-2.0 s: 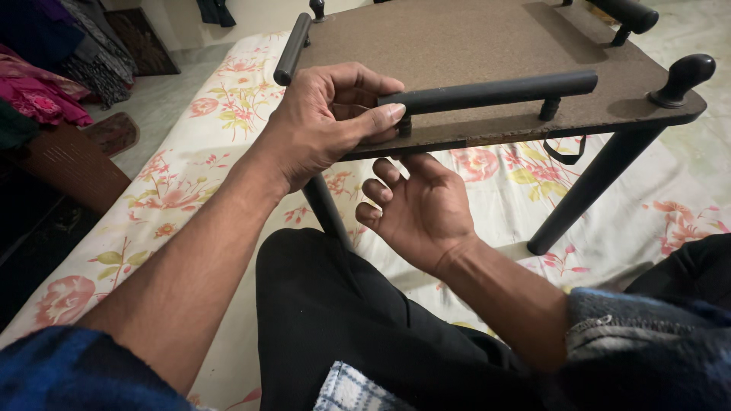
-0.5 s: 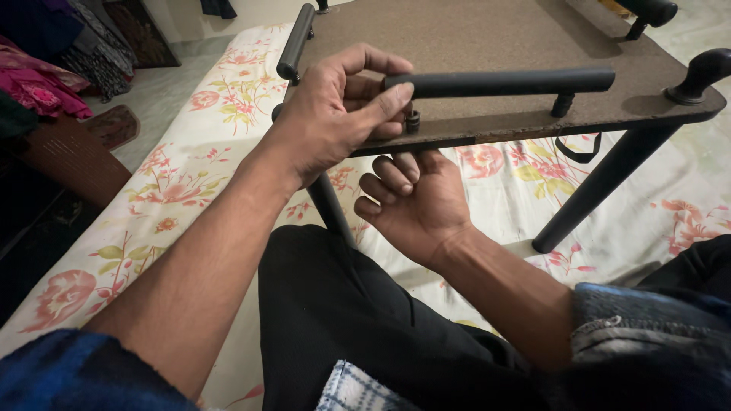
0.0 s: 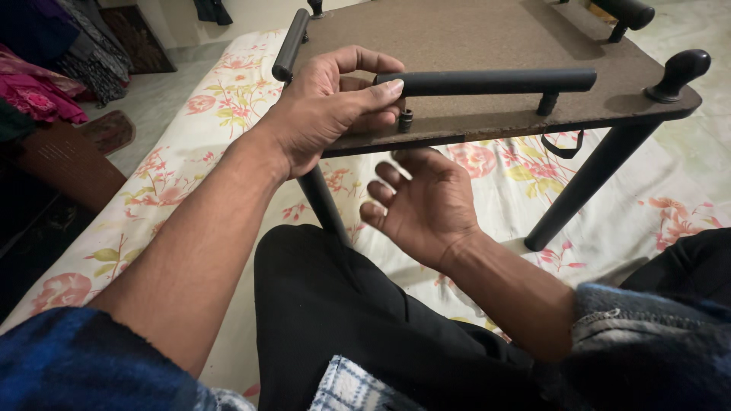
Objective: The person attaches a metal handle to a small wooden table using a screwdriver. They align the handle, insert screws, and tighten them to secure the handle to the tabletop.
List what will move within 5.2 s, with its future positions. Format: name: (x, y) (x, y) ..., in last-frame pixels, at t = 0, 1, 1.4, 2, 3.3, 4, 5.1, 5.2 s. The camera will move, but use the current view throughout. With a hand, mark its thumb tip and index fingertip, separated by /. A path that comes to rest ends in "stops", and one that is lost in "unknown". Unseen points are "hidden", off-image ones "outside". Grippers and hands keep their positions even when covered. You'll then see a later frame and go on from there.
left hand: (397, 88)/(400, 70) (399, 118)/(399, 87) (403, 120)/(401, 77) (404, 119)/(405, 85) (407, 117)/(408, 87) (404, 120)/(407, 84) (405, 98)/(407, 86) (403, 97)/(407, 87)
right hand: (411, 148)/(400, 157) (419, 149)/(411, 151) (420, 150)/(410, 150) (421, 149)/(411, 150) (420, 150)/(409, 149) (422, 147)/(410, 145) (416, 149)/(407, 150) (415, 148)/(404, 148)

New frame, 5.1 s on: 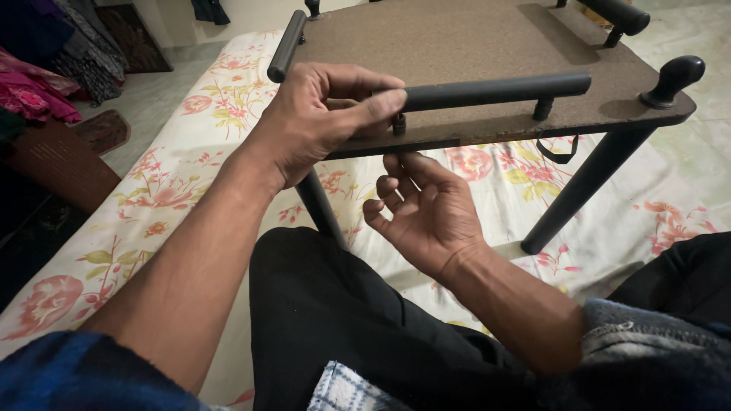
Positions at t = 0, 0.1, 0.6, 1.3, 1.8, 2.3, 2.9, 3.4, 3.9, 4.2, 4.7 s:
left hand: (399, 103)/(401, 90) (397, 102)/(402, 92) (397, 108)/(402, 99) (399, 107)/(402, 102) (399, 107)/(400, 102) (394, 96)/(397, 94) (392, 89)/(394, 91) (392, 93)/(396, 94) (395, 107)/(395, 96) (396, 111)/(395, 96) (394, 98)/(394, 96)
right hand: (411, 154)/(402, 154) (410, 152)/(399, 153) (398, 142)/(399, 162) (405, 148)/(387, 152) (411, 149)/(392, 163) (406, 153)/(390, 157) (409, 159)/(398, 157) (413, 159)/(405, 156) stops

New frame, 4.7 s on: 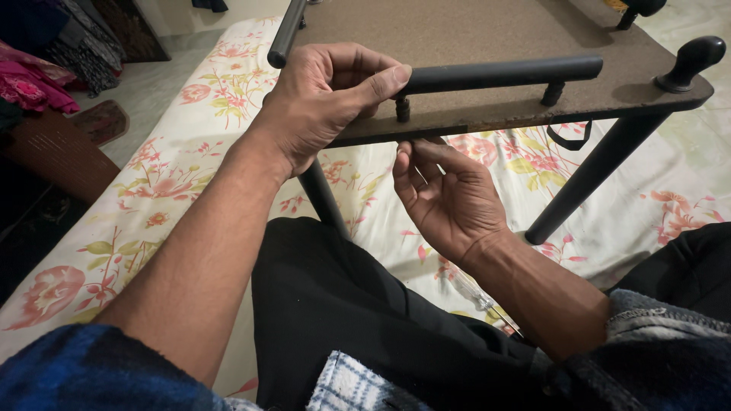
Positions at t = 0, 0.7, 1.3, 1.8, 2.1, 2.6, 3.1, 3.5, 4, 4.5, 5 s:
black metal bar handle: (489, 75) (491, 78) (495, 76) (498, 80) (499, 78) (499, 78) (497, 79) (502, 84) (498, 85) stops
small clear-handled screwdriver: (483, 301) (483, 301) (483, 301) (483, 301) (483, 301) (483, 301) (483, 301) (483, 301) (483, 301) (476, 213) (429, 168)
left hand: (403, 80)/(402, 78) (406, 88)/(404, 85) (407, 90)/(405, 88) (405, 93)/(406, 87) (407, 93)/(408, 86) (406, 92)/(407, 85) (408, 89)/(409, 86) (408, 91)/(409, 84) (407, 93)/(407, 88) stops
right hand: (423, 145)/(418, 139) (423, 144)/(418, 141) (411, 141)/(400, 141) (407, 133)/(389, 132) (406, 130)/(385, 131) (404, 120)/(400, 144) (410, 139)/(390, 143) (412, 142)/(400, 143) (433, 202)/(424, 208) (454, 218)/(456, 217) (435, 153)/(422, 159)

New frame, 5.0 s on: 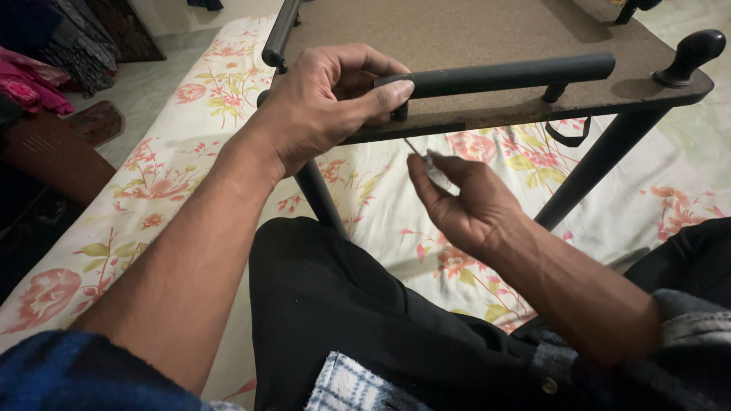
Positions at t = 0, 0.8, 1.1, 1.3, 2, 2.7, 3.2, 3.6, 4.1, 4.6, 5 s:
small clear-handled screwdriver: (429, 164) (414, 160) (421, 163) (421, 163) (414, 163) (407, 165) (407, 162) (402, 169) (402, 165) stops
left hand: (407, 93)/(407, 83) (405, 121)/(407, 87) (404, 120)/(407, 87) (405, 120)/(407, 87) (405, 121)/(407, 89) (410, 106)/(412, 67) (405, 97)/(410, 75) (406, 104)/(412, 81) (405, 99)/(410, 79) stops
right hand: (435, 149)/(421, 155) (413, 130)/(395, 139) (420, 134)/(400, 153) (418, 131)/(396, 145) (423, 158)/(404, 159) (415, 156)/(399, 171) (418, 172)/(403, 173) (412, 187)/(396, 184) (411, 187)/(396, 186) (405, 172)/(389, 171) (423, 182)/(406, 188)

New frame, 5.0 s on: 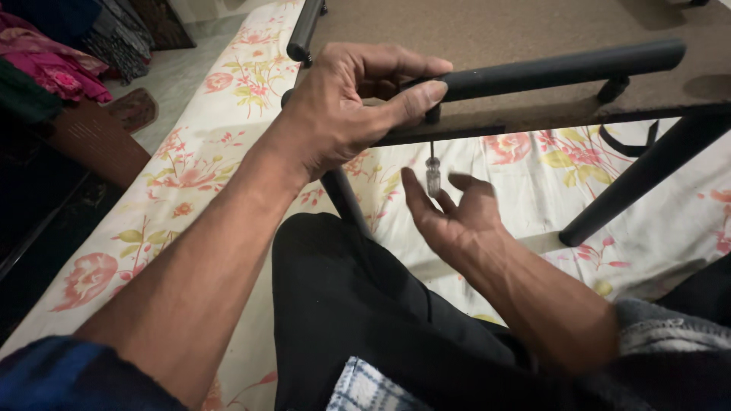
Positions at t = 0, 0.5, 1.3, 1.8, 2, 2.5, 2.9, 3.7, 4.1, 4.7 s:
small clear-handled screwdriver: (433, 167) (442, 172) (429, 176) (427, 180) (428, 178) (431, 176) (435, 187) (587, 190) (583, 193) (577, 190)
left hand: (440, 101)/(449, 76) (438, 104)/(446, 82) (437, 106)/(446, 82) (440, 107)/(449, 85) (440, 105)/(451, 81) (442, 106)/(450, 81) (448, 110)/(451, 84) (622, 89)/(640, 49) (619, 89)/(648, 45) (619, 93)/(648, 47)
right hand: (452, 186)/(433, 191) (455, 168)/(443, 169) (410, 183)/(416, 188) (385, 184)/(420, 210) (388, 186)/(418, 209) (389, 177)/(415, 205) (403, 206)/(421, 227) (607, 153)/(575, 158) (593, 155)/(571, 165) (588, 151)/(559, 143)

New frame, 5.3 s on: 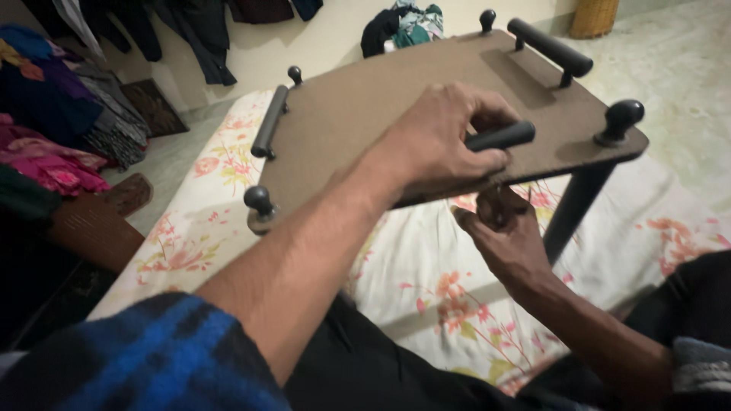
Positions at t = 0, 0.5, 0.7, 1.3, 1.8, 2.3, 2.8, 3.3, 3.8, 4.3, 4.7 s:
small clear-handled screwdriver: (499, 211) (497, 209) (497, 214) (496, 230) (501, 236) (492, 241) (489, 225) (490, 224) (480, 225) (480, 224) (485, 219)
left hand: (504, 160)/(517, 126) (500, 162)/(519, 126) (497, 170)/(519, 131) (497, 170)/(518, 132) (496, 292)/(480, 276) (504, 267)/(499, 255) (491, 260)/(486, 248) (509, 355)/(490, 311) (486, 165)/(493, 136) (481, 165)/(488, 134) (500, 165)/(491, 134)
right hand: (458, 212)/(488, 222) (452, 206)/(468, 214) (442, 206)/(459, 188) (456, 196)/(460, 211) (453, 201)/(452, 211) (452, 206)/(459, 189) (475, 248)/(496, 258) (486, 250)/(496, 240) (467, 251)/(485, 240) (461, 251)/(481, 230) (475, 239)/(473, 220)

